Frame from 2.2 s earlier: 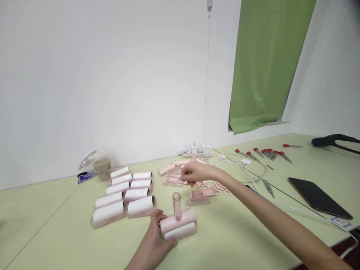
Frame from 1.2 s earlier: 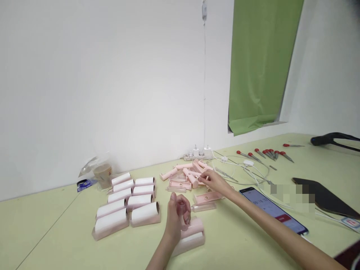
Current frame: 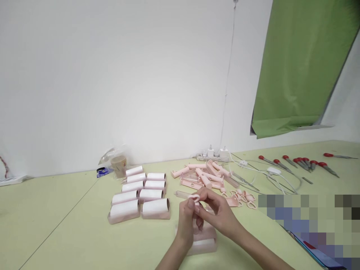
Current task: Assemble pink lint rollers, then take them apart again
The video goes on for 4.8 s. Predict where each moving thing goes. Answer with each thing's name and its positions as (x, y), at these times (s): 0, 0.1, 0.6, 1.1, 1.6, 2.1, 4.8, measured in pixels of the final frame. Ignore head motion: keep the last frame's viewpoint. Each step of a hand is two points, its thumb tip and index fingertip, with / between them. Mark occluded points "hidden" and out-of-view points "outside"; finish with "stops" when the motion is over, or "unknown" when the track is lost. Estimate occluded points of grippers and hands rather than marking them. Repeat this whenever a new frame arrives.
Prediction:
pink lint roller with clear cover: (202, 238) (202, 236) (204, 233) (204, 235) (205, 235) (203, 242) (171, 161)
pink heart-shaped handle cap: (194, 198) (194, 197) (200, 194) (196, 202) (195, 203) (193, 205) (169, 144)
white adhesive roll: (124, 209) (124, 209) (124, 209) (124, 209) (124, 209) (124, 209) (117, 223)
translucent roller cover: (125, 218) (125, 218) (125, 218) (125, 218) (125, 218) (125, 218) (117, 234)
left hand: (191, 198)/(198, 217) (190, 198)/(197, 218) (199, 200)/(201, 214) (190, 199)/(199, 222) (193, 202)/(192, 228) (181, 206)/(192, 229) (113, 224)/(100, 219)
right hand: (196, 205)/(199, 205) (194, 204)/(200, 205) (193, 192)/(180, 211) (192, 208)/(180, 213) (189, 208)/(179, 221) (187, 209)/(176, 214) (184, 214)/(170, 202)

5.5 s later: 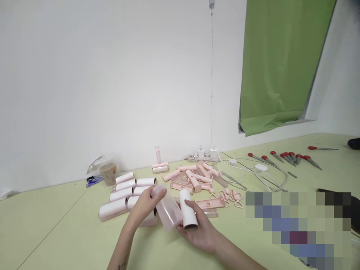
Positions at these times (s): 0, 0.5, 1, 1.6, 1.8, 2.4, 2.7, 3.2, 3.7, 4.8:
white adhesive roll: (188, 209) (207, 189) (190, 211) (183, 235) (183, 236) (176, 196) (180, 205) (168, 215) (160, 212) (172, 216)
translucent roller cover: (168, 210) (184, 223) stops
round pink end plug: hidden (196, 190) (176, 216) (165, 205) (169, 208) hidden hidden hidden hidden hidden
round pink end plug: hidden hidden (181, 216) (175, 245) (175, 247) (198, 198) (189, 211) (170, 235) (163, 229) hidden
pink roller frame: (182, 187) (182, 187) (182, 187) (182, 187) (182, 187) (182, 187) (182, 187) (182, 187) (175, 184) (179, 207)
left hand: (166, 189)/(161, 197) (177, 227)/(171, 212) (171, 211)/(177, 207) (161, 208)/(164, 201) (165, 211)/(171, 205) (162, 189)/(162, 188) (170, 197)/(170, 195) (163, 196)/(171, 198) (155, 194)/(159, 195) (172, 198)/(163, 191)
right hand: (185, 200)/(177, 204) (202, 184)/(199, 181) (186, 204)/(181, 205) (175, 228)/(172, 232) (175, 234)/(171, 238) (199, 190)/(195, 189) (189, 204)/(185, 201) (172, 229)/(160, 217) (171, 184)/(171, 181) (178, 199)/(173, 190)

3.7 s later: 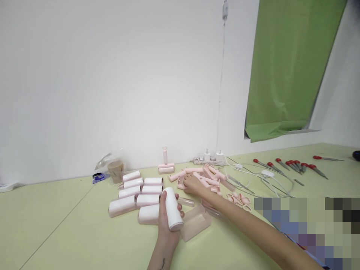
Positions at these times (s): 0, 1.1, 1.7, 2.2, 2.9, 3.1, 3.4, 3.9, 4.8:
white adhesive roll: (172, 209) (184, 214) (190, 243) (173, 244) (198, 237) (195, 244) (199, 248) (198, 249) (201, 261)
translucent roller cover: (195, 223) (195, 223) (195, 223) (195, 223) (200, 250) (199, 253) (199, 253) (199, 255) (205, 264)
pink roller frame: (182, 185) (192, 205) (187, 220) (183, 234) (195, 224) (193, 232) (197, 237) (197, 237) (193, 253)
translucent pink handle tube: (186, 202) (186, 202) (186, 202) (186, 202) (186, 202) (186, 202) (186, 202) (200, 214) hidden
left hand: (167, 191)/(171, 193) (185, 196)/(174, 190) unknown
right hand: (178, 184)/(178, 181) (191, 197)/(184, 189) (201, 256)/(201, 254) (208, 268)/(193, 229) (204, 227)/(193, 215) (203, 239)/(189, 225) (189, 206)/(186, 203) (204, 218)/(198, 211) (194, 235)/(195, 227)

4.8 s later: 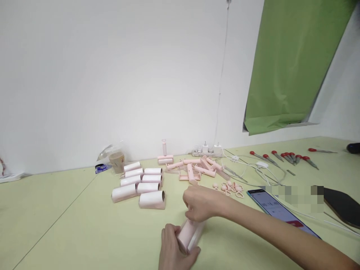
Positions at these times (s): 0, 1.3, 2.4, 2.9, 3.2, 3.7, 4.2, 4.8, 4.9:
white adhesive roll: (195, 238) (181, 215) (181, 214) (181, 214) (181, 214) (182, 216) (184, 219) stops
translucent roller cover: (197, 241) (182, 219) (182, 218) (182, 218) (182, 218) (183, 220) (185, 224) stops
pink roller frame: (187, 232) (180, 207) (180, 206) (179, 206) (180, 206) (180, 208) (183, 211) stops
black smartphone: (341, 205) hidden (326, 195) (325, 194) (325, 194) (319, 196) stops
left hand: (189, 249)/(179, 234) (173, 217)/(170, 204) (173, 217)/(170, 204) (173, 217)/(170, 204) (173, 217)/(171, 204) (173, 217)/(169, 203) (174, 223)/(172, 206) (176, 196)/(168, 180) (182, 189)/(172, 174)

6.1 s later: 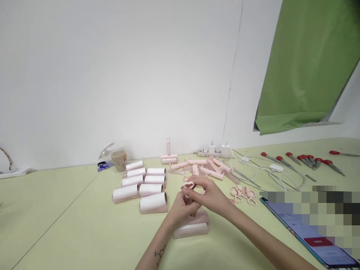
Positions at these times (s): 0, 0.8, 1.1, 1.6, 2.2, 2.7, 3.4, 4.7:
white adhesive roll: (191, 228) (187, 210) (185, 150) (184, 160) (187, 158) stops
translucent roller cover: (191, 233) (187, 215) (186, 152) (184, 162) (188, 161) stops
pink roller frame: (194, 218) (186, 201) (185, 146) (184, 156) (187, 154) stops
translucent pink handle tube: hidden (186, 187) (183, 139) (184, 148) stops
pink heart-shaped handle cap: (188, 186) (188, 169) (181, 130) (184, 140) (186, 137) stops
white adhesive roll: (153, 201) (153, 201) (154, 200) (153, 203) (181, 211) (195, 197) (208, 186) (179, 193)
translucent roller cover: (154, 209) (154, 209) (158, 209) (155, 211) (181, 224) (187, 194) (187, 204) (190, 205)
left hand: (203, 201)/(195, 201) (166, 183)/(177, 181) (152, 206)/(151, 191) (143, 217)/(151, 197) (177, 218)/(168, 198) (186, 180)/(186, 172) (180, 211)/(178, 194) (167, 188)/(171, 182)
right hand: (184, 188)/(187, 195) (185, 180)/(182, 174) (179, 136)/(180, 133) (181, 143)/(181, 140) (183, 214)/(179, 200) (197, 189)/(185, 195) (208, 176)/(199, 177) (202, 185)/(198, 178)

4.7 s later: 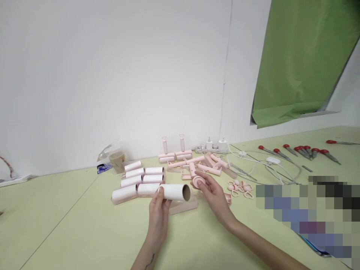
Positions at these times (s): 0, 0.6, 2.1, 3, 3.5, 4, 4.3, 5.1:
white adhesive roll: (175, 192) (179, 194) (187, 206) (185, 232) (179, 240) (175, 248) (176, 214) (186, 217)
translucent roller cover: (184, 205) (184, 205) (184, 205) (184, 205) (184, 205) (184, 205) (184, 205) (188, 224)
round pink end plug: (199, 181) (194, 189) hidden hidden hidden hidden hidden hidden
pink roller frame: (226, 198) (226, 198) (195, 195) (197, 243) (192, 250) (186, 261) (186, 211) (184, 206)
left hand: (163, 188)/(167, 181) (169, 195)/(166, 191) (177, 187)/(179, 186) (194, 259)/(195, 224) (187, 268)/(187, 235) (183, 261)/(190, 228) (181, 206)/(172, 186) (183, 231)/(178, 203)
right hand: (197, 183)/(193, 176) (191, 200)/(191, 177) (193, 190)/(188, 190) (202, 240)/(197, 229) (198, 242)/(198, 242) (198, 241)/(194, 235) (187, 226)/(181, 200) (192, 210)/(181, 200)

